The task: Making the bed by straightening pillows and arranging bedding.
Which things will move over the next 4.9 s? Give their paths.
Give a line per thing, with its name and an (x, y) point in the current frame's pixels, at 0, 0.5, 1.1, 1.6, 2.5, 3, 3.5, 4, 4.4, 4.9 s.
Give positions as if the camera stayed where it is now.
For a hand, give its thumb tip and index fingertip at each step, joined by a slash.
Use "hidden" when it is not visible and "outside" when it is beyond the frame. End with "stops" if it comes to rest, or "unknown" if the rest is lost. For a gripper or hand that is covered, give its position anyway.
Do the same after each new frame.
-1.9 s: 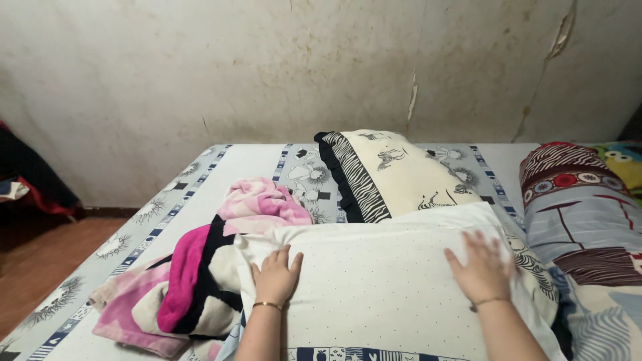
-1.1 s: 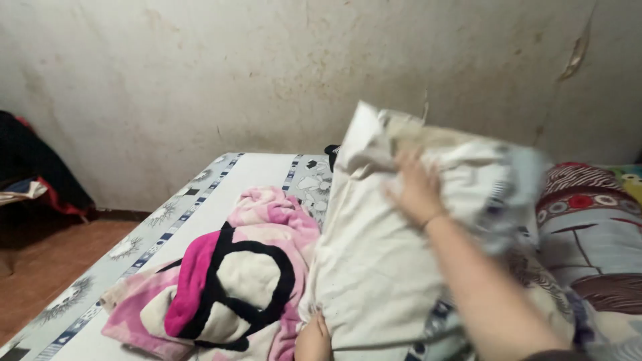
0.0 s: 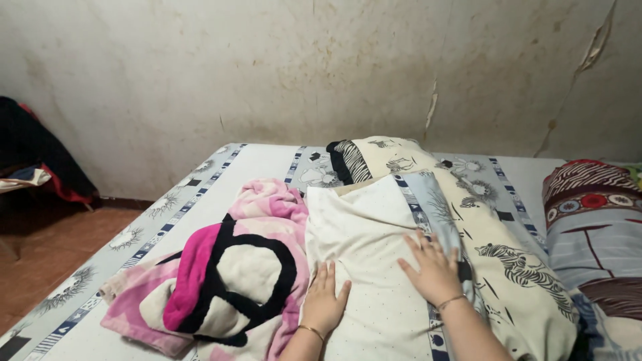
white and blue patterned pillow: (386, 286) (378, 268) (358, 163) (337, 203) (376, 228) (374, 230) (374, 223) (384, 226) (372, 234) (378, 230)
left hand: (350, 285)/(330, 263) (335, 250)/(329, 251) (331, 130)/(233, 83) (302, 189)/(286, 168) (265, 174)/(241, 191) (380, 253)/(341, 204) (356, 207)/(355, 197) (346, 223)/(337, 216) (350, 233)/(340, 212) (319, 205)/(314, 206)
right hand: (397, 261)/(405, 236) (416, 242)/(427, 245) (404, 165)/(521, 86) (417, 198)/(450, 186) (521, 178)/(543, 175) (521, 156)/(531, 180) (398, 207)/(420, 184) (479, 170)/(490, 179) (407, 253)/(429, 241) (463, 217)/(487, 218)

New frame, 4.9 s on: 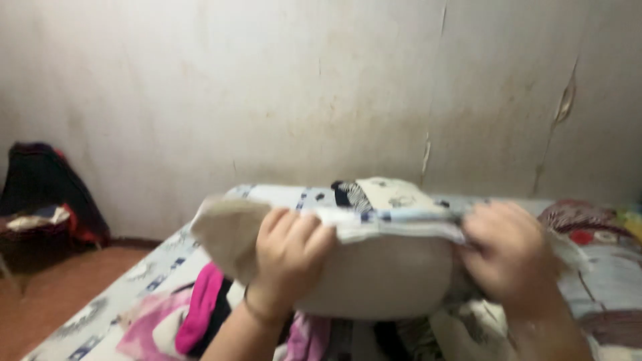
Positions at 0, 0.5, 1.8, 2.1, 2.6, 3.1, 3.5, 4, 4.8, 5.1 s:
white and blue patterned pillow: (381, 259) (381, 268) (363, 330) stops
left hand: (329, 236)/(324, 237) (363, 260)/(354, 244) outside (358, 314)/(353, 289) (347, 318)/(339, 292) (331, 334)/(320, 303) (347, 297)/(336, 270) (340, 283)/(328, 262) (335, 308)/(327, 292) (360, 357)/(356, 324)
right hand: (457, 248)/(478, 249) (377, 284)/(405, 238) outside (355, 307)/(355, 282) (367, 315)/(374, 286) (409, 329)/(421, 303) (359, 287)/(363, 262) (358, 280)/(367, 259) (399, 308)/(413, 290) (366, 357)/(367, 323)

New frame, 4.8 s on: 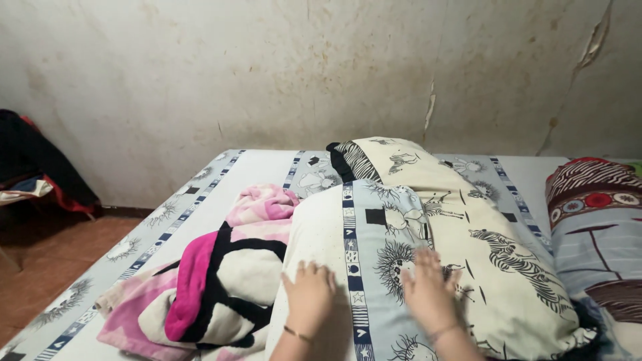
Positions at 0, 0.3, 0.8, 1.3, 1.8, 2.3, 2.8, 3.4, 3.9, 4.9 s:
left hand: (335, 274)/(325, 258) (361, 323)/(357, 291) (335, 345)/(323, 311) outside/(366, 331) outside outside/(323, 346) (340, 335)/(332, 302) (299, 360)/(292, 326) (353, 297)/(349, 268) (322, 291)/(312, 266)
right hand: (401, 273)/(415, 253) (367, 322)/(368, 288) (425, 347)/(433, 312) outside/(374, 330) outside/(406, 346) outside/(442, 350) (362, 342)/(364, 303) (421, 350)/(434, 315) (362, 297)/(365, 269) (409, 290)/(419, 266)

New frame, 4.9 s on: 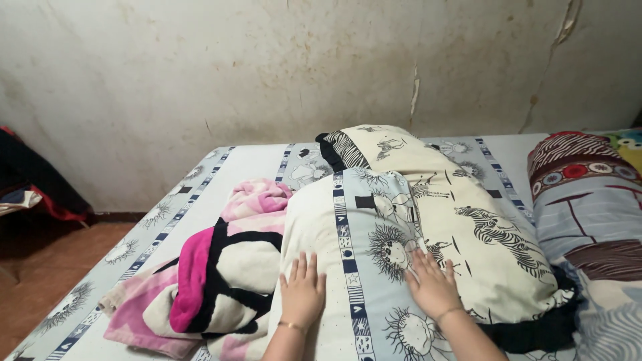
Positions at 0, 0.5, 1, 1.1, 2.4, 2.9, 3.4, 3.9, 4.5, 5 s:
left hand: (323, 275)/(312, 254) (338, 223)/(334, 203) (331, 232)/(318, 216) (330, 234)/(316, 218) (324, 312)/(313, 283) (307, 342)/(297, 313) (343, 316)/(336, 291) (328, 293)/(319, 272) (315, 320)/(300, 293) (362, 293)/(353, 261)
right hand: (405, 268)/(414, 246) (342, 221)/(342, 205) (368, 224)/(382, 204) (374, 227)/(390, 206) (370, 295)/(370, 266) (419, 306)/(420, 277) (364, 295)/(360, 269) (357, 299)/(360, 269) (407, 303)/(416, 273) (343, 283)/(347, 258)

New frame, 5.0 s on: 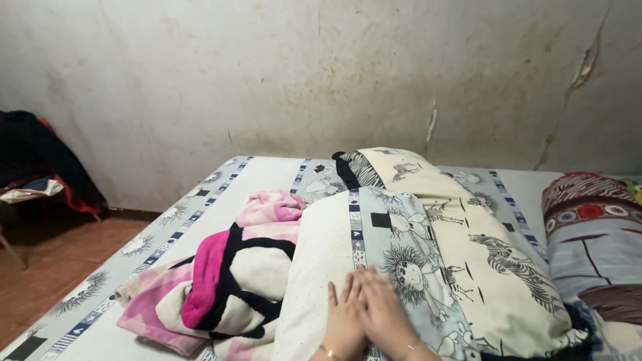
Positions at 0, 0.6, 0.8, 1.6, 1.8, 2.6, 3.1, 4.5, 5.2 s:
left hand: (371, 310)/(364, 276) (337, 268)/(323, 247) (336, 284)/(321, 259) (333, 278)/(325, 269) (350, 245)/(344, 223) (334, 282)/(317, 257) (335, 339)/(321, 310) (375, 359)/(373, 328) (320, 344)/(310, 313)
right hand: (355, 296)/(359, 272) (371, 264)/(382, 239) (383, 278)/(395, 252) (394, 276)/(400, 271) (355, 246)/(357, 230) (388, 273)/(404, 248) (421, 321)/(430, 298) (366, 347)/(371, 312) (429, 345)/(436, 310)

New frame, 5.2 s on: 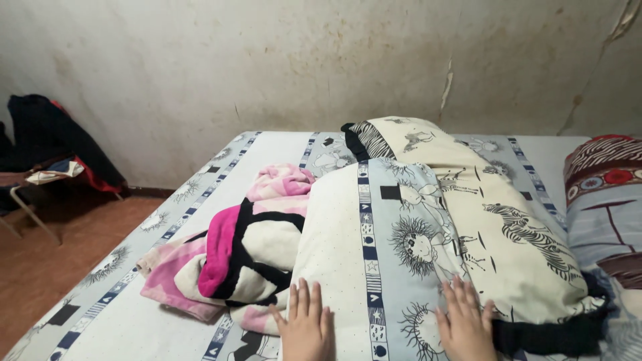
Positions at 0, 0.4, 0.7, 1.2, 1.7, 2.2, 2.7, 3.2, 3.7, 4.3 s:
left hand: (330, 307)/(320, 280) (375, 314)/(370, 283) (357, 309)/(349, 280) (330, 307)/(319, 283) (363, 256)/(359, 233) (338, 256)/(324, 233) (338, 312)/(320, 280) (335, 316)/(328, 301) (366, 263)/(359, 238) (339, 280)/(326, 253)
right hand: (436, 309)/(443, 277) (381, 314)/(384, 282) (394, 313)/(399, 279) (434, 317)/(439, 285) (369, 254)/(371, 231) (404, 257)/(414, 231) (429, 298)/(442, 269) (435, 308)/(439, 290) (365, 265)/(371, 236) (410, 278)/(423, 248)

